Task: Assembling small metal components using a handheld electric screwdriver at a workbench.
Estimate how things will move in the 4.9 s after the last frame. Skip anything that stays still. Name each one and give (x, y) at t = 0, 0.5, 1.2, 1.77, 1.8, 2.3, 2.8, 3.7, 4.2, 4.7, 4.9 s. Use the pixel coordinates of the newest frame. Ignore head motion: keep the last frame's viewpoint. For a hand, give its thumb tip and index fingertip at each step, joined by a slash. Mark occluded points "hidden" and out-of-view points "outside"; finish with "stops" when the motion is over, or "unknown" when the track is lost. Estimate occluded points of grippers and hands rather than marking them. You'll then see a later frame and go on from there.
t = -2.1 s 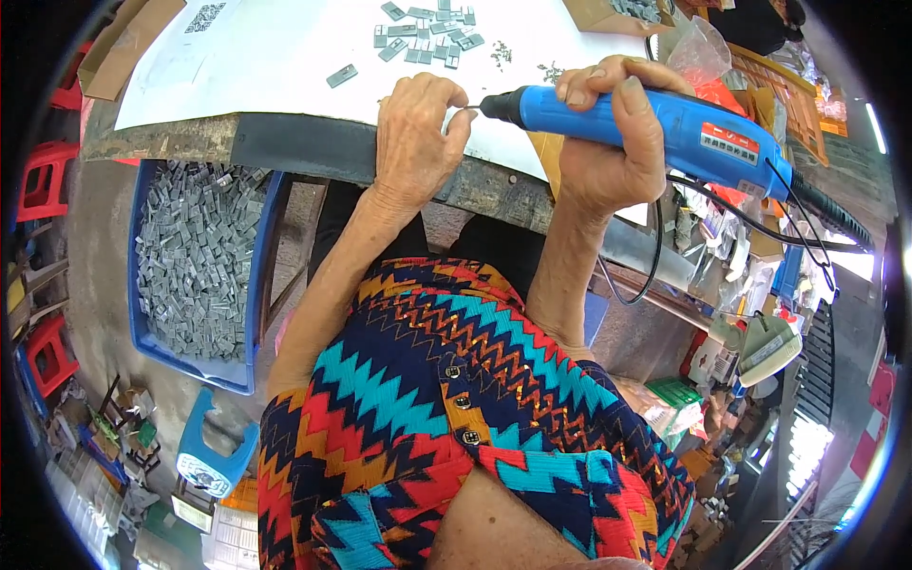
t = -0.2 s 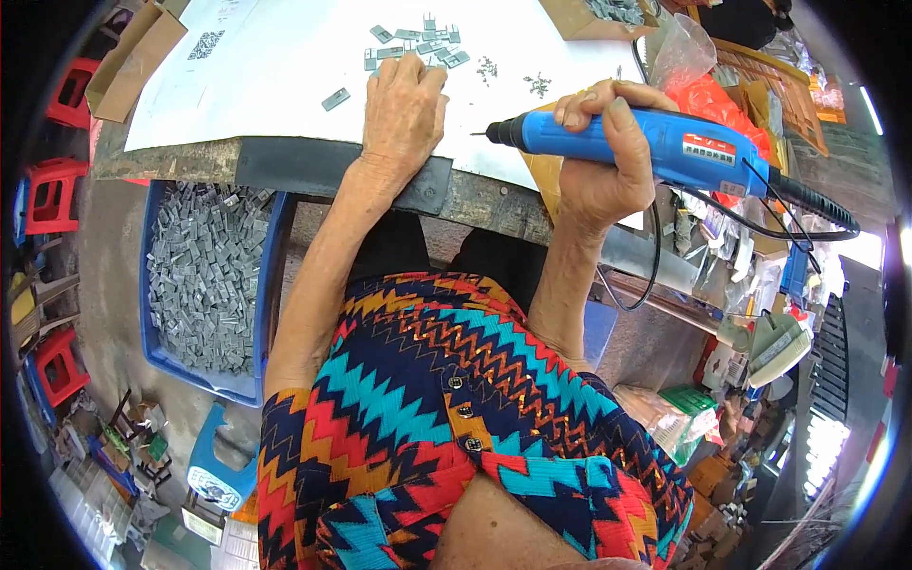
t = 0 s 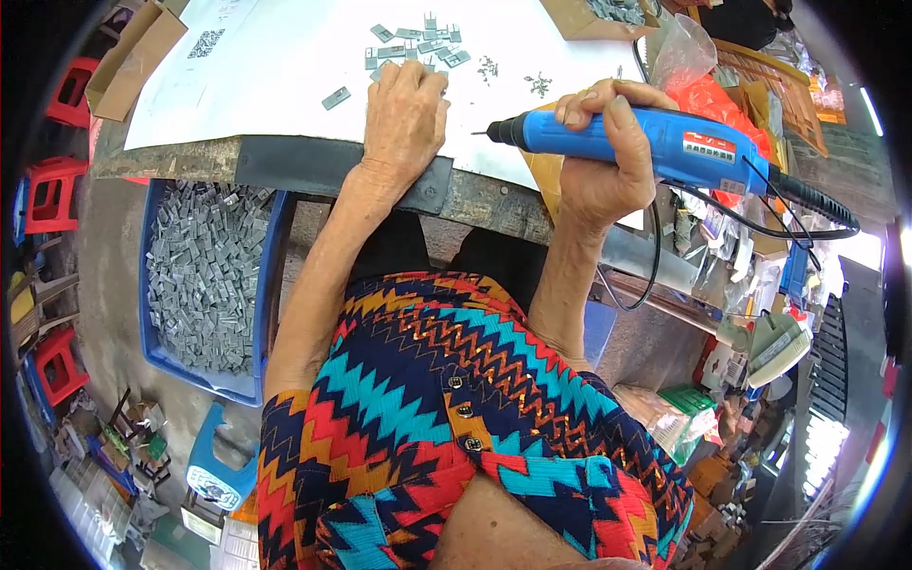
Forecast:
blue electric screwdriver: (648, 144) (644, 144) (627, 112) (562, 53) (560, 53) (552, 50) (543, 45) (556, 75) (623, 118) (625, 98) (608, 82)
small grey metal plate: hidden hidden (438, 116) (441, 119) (440, 119) (443, 118) (440, 119) (402, 114) (379, 111) (293, 85) (283, 90)
left hand: (442, 102)/(442, 85) (432, 98)/(455, 78) (431, 121)/(432, 108) (434, 123)/(430, 112) (434, 123)/(430, 112) (435, 123)/(430, 114) (433, 125)/(428, 114) (437, 122)/(433, 115) (376, 108)/(369, 102) (290, 86)/(289, 74) (339, 95)/(347, 85)
right hand: (611, 108)/(631, 87) (606, 109)/(631, 87) (574, 74)/(591, 49) (503, 28)/(517, 7) (501, 27)/(514, 7) (487, 30)/(504, 6) (464, 36)/(475, 20) (467, 67)/(489, 31) (589, 96)/(600, 59) (570, 64)/(596, 47) (549, 50)/(568, 36)

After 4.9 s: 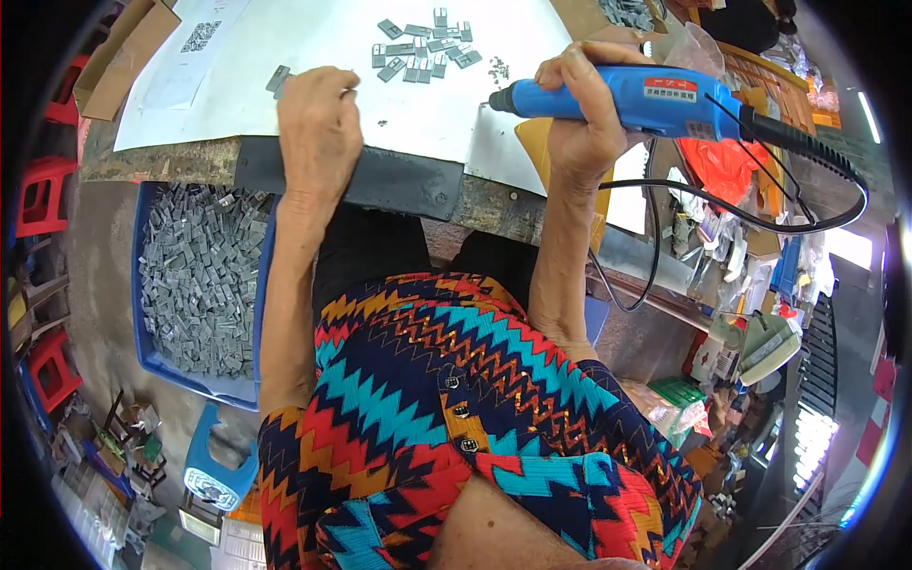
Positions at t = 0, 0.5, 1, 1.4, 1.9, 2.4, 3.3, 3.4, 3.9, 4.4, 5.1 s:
blue electric screwdriver: (630, 98) (651, 125) (651, 128) (650, 127) (650, 129) (658, 135) (662, 144) (664, 143) (618, 79) (584, 59) (546, 41)
small grey metal plate: hidden hidden hidden hidden hidden hidden (456, 87) (459, 96) (451, 120) stops
left hand: (344, 94)/(353, 83) (465, 125)/(466, 103) (465, 124)/(460, 118) (462, 122)/(457, 115) (463, 122)/(463, 116) (460, 114)/(460, 92) (452, 96)/(445, 80) (448, 101)/(443, 88) (439, 124)/(440, 113) stops
right hand: (572, 61)/(592, 48) (626, 89)/(643, 63) (622, 91)/(643, 70) (623, 92)/(641, 69) (624, 91)/(640, 68) (640, 101)/(651, 77) (637, 105)/(656, 88) (639, 105)/(656, 87) (564, 42)/(580, 18) (518, 29)/(531, 12) (523, 40)/(536, 16)

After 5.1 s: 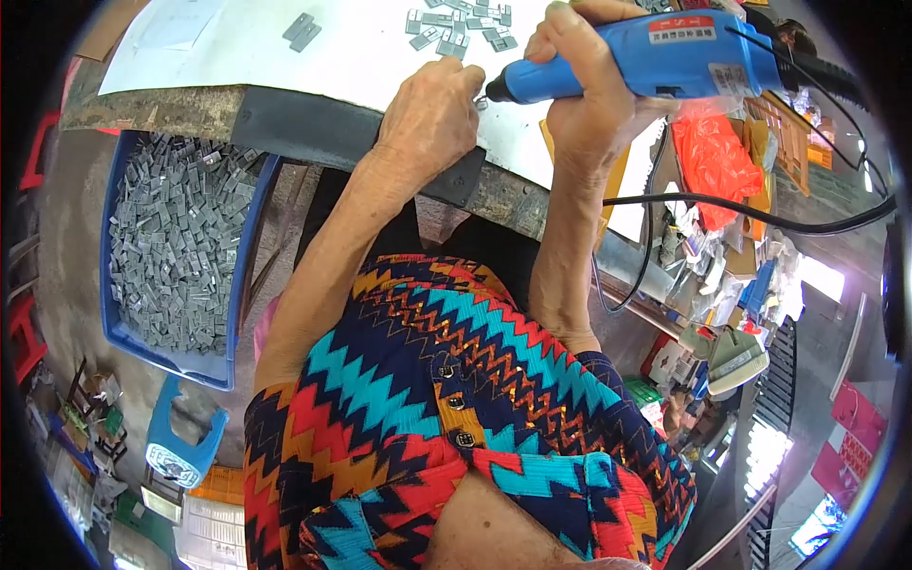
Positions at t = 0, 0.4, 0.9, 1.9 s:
blue electric screwdriver: (641, 61) (632, 46) (640, 76) (694, 157)
small grey metal plate: (480, 105) (480, 106) (480, 108) (333, 41)
left hand: (466, 104)/(469, 90) (467, 104)/(466, 97) (469, 103)/(467, 96) (327, 42)/(328, 36)
right hand: (623, 54)/(635, 33) (520, 11)/(544, 9) (543, 44)/(570, 24) (666, 112)/(685, 103)

